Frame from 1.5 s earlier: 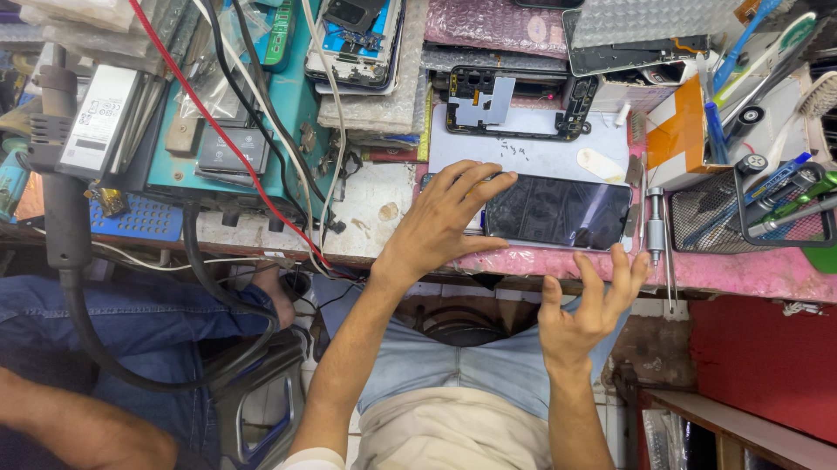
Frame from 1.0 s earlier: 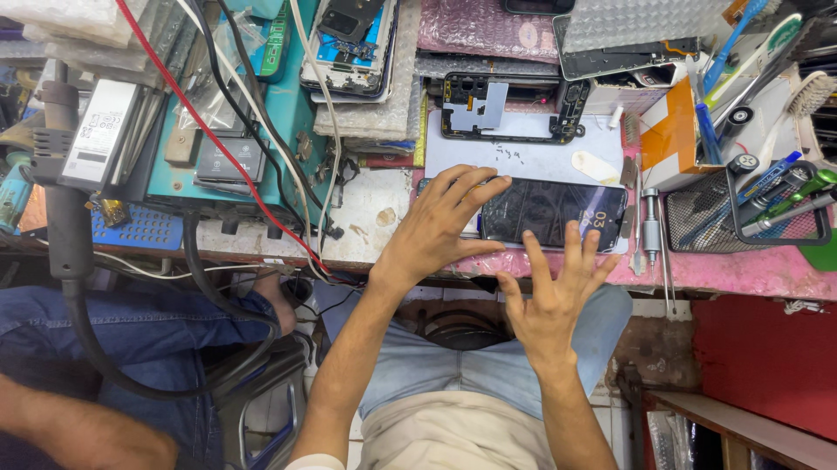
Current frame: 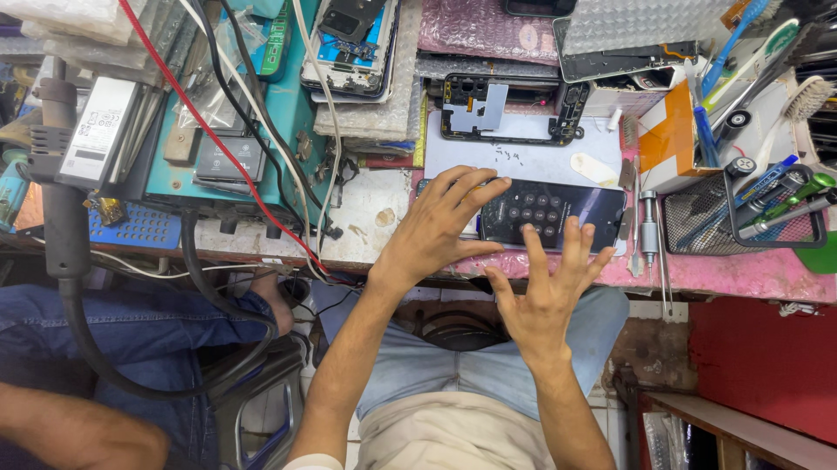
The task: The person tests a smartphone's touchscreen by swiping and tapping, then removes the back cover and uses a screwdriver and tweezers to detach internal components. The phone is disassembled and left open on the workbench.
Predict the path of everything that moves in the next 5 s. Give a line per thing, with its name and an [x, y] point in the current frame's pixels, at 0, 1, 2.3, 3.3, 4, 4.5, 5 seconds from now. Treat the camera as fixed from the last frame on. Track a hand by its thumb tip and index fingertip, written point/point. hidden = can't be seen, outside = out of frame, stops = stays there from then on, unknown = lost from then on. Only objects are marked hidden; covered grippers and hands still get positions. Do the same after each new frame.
right hand: [485, 265]/[527, 230] [537, 281]/[566, 270] [539, 270]/[555, 262] [522, 249]/[557, 215] [511, 255]/[543, 222] [500, 245]/[541, 195] [504, 258]/[534, 232]

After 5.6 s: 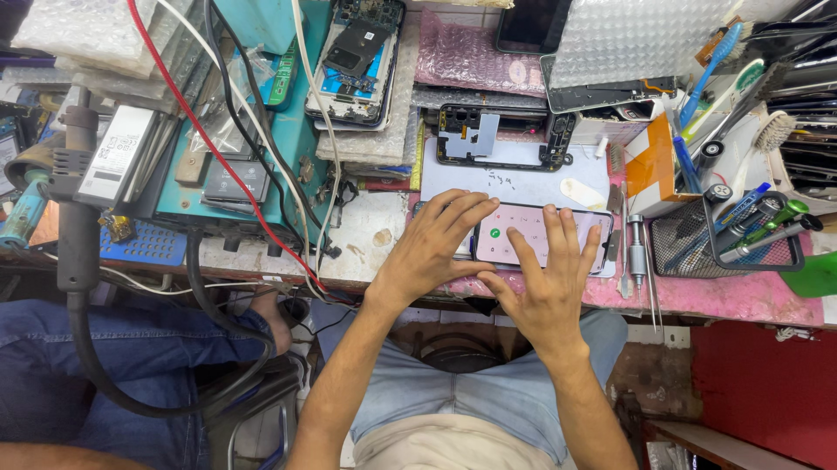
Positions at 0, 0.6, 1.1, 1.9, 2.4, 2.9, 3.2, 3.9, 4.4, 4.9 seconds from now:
right hand: [479, 274]/[511, 231] [492, 271]/[522, 238] [517, 278]/[544, 256] [483, 286]/[520, 244] [483, 287]/[518, 241] [483, 295]/[515, 252] [484, 289]/[516, 239] [483, 295]/[509, 249] [480, 295]/[510, 241] [481, 297]/[512, 240]

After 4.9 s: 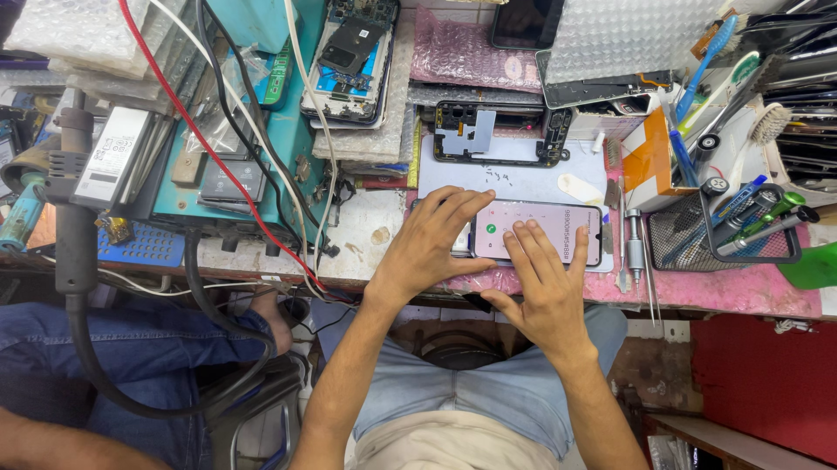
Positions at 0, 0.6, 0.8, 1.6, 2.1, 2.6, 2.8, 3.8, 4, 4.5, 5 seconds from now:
right hand: [478, 293]/[508, 235] [540, 271]/[568, 245] [539, 262]/[577, 228] [563, 271]/[597, 246] [555, 270]/[589, 249] [523, 260]/[548, 231] [509, 256]/[537, 224] [464, 271]/[481, 238] [465, 256]/[481, 223] [470, 259]/[487, 220] [507, 258]/[535, 222]

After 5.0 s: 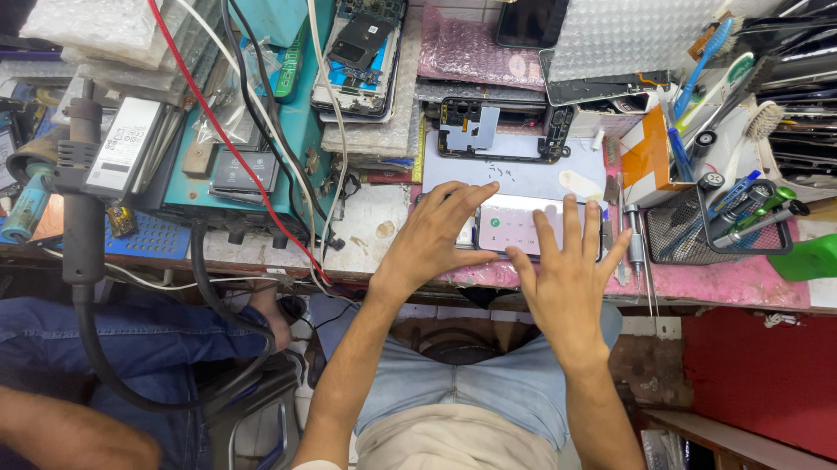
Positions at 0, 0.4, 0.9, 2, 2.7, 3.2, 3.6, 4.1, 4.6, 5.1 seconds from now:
left hand: [492, 260]/[496, 184] [493, 262]/[495, 187] [494, 263]/[493, 187] [445, 265]/[439, 225] [450, 265]/[445, 222] [452, 265]/[446, 226] [436, 244]/[431, 225] [441, 231]/[440, 225] [439, 231]/[440, 221] [450, 223]/[441, 216]
right hand: [511, 250]/[538, 215] [535, 284]/[564, 247] [560, 268]/[598, 238] [485, 283]/[482, 271] [475, 290]/[477, 279] [482, 298]/[482, 291] [491, 286]/[491, 278] stops

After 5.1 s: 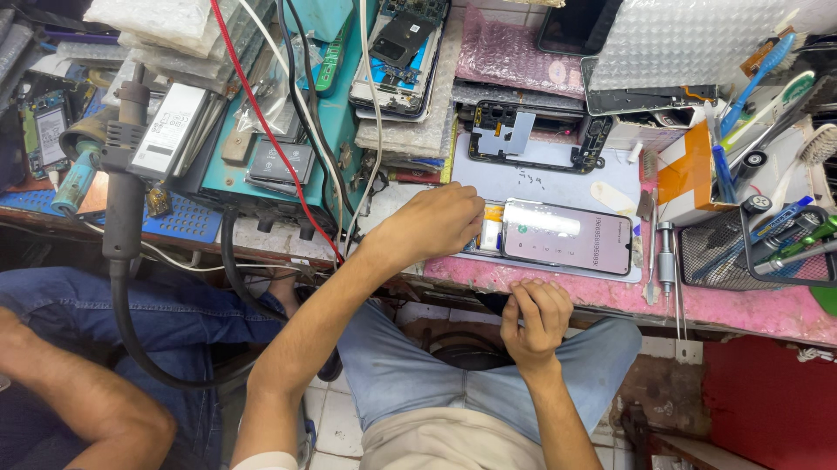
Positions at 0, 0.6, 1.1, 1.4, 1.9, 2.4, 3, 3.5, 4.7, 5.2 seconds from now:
left hand: [479, 226]/[470, 218] [477, 226]/[469, 217] [472, 213]/[467, 209] [481, 210]/[476, 208] [479, 212]/[472, 209] [477, 214]/[471, 204] [481, 215]/[473, 204] [476, 211]/[471, 204] [478, 206]/[473, 206] [474, 216]/[474, 205]

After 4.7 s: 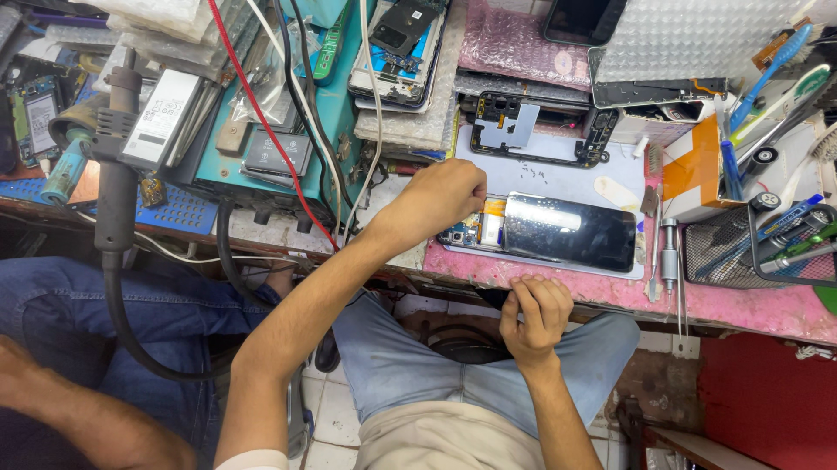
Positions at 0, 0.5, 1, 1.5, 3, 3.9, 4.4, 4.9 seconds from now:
smartphone display panel with orange flex cable: [569, 232] [569, 232] [569, 232] [570, 229] [558, 225] [514, 234] [503, 253] [524, 268]
left hand: [478, 200]/[473, 199] [474, 209]/[474, 198] [474, 209]/[474, 199] [488, 199]/[482, 191] [505, 182]/[511, 160] [452, 186]/[457, 170] [449, 202]/[454, 184] [477, 201]/[485, 187]
right hand: [514, 287]/[514, 279] [513, 287]/[514, 279] [513, 287]/[515, 279] [519, 289]/[529, 280] [592, 225]/[590, 198] [605, 250]/[614, 220] [625, 255]/[633, 229] [554, 252]/[551, 208]

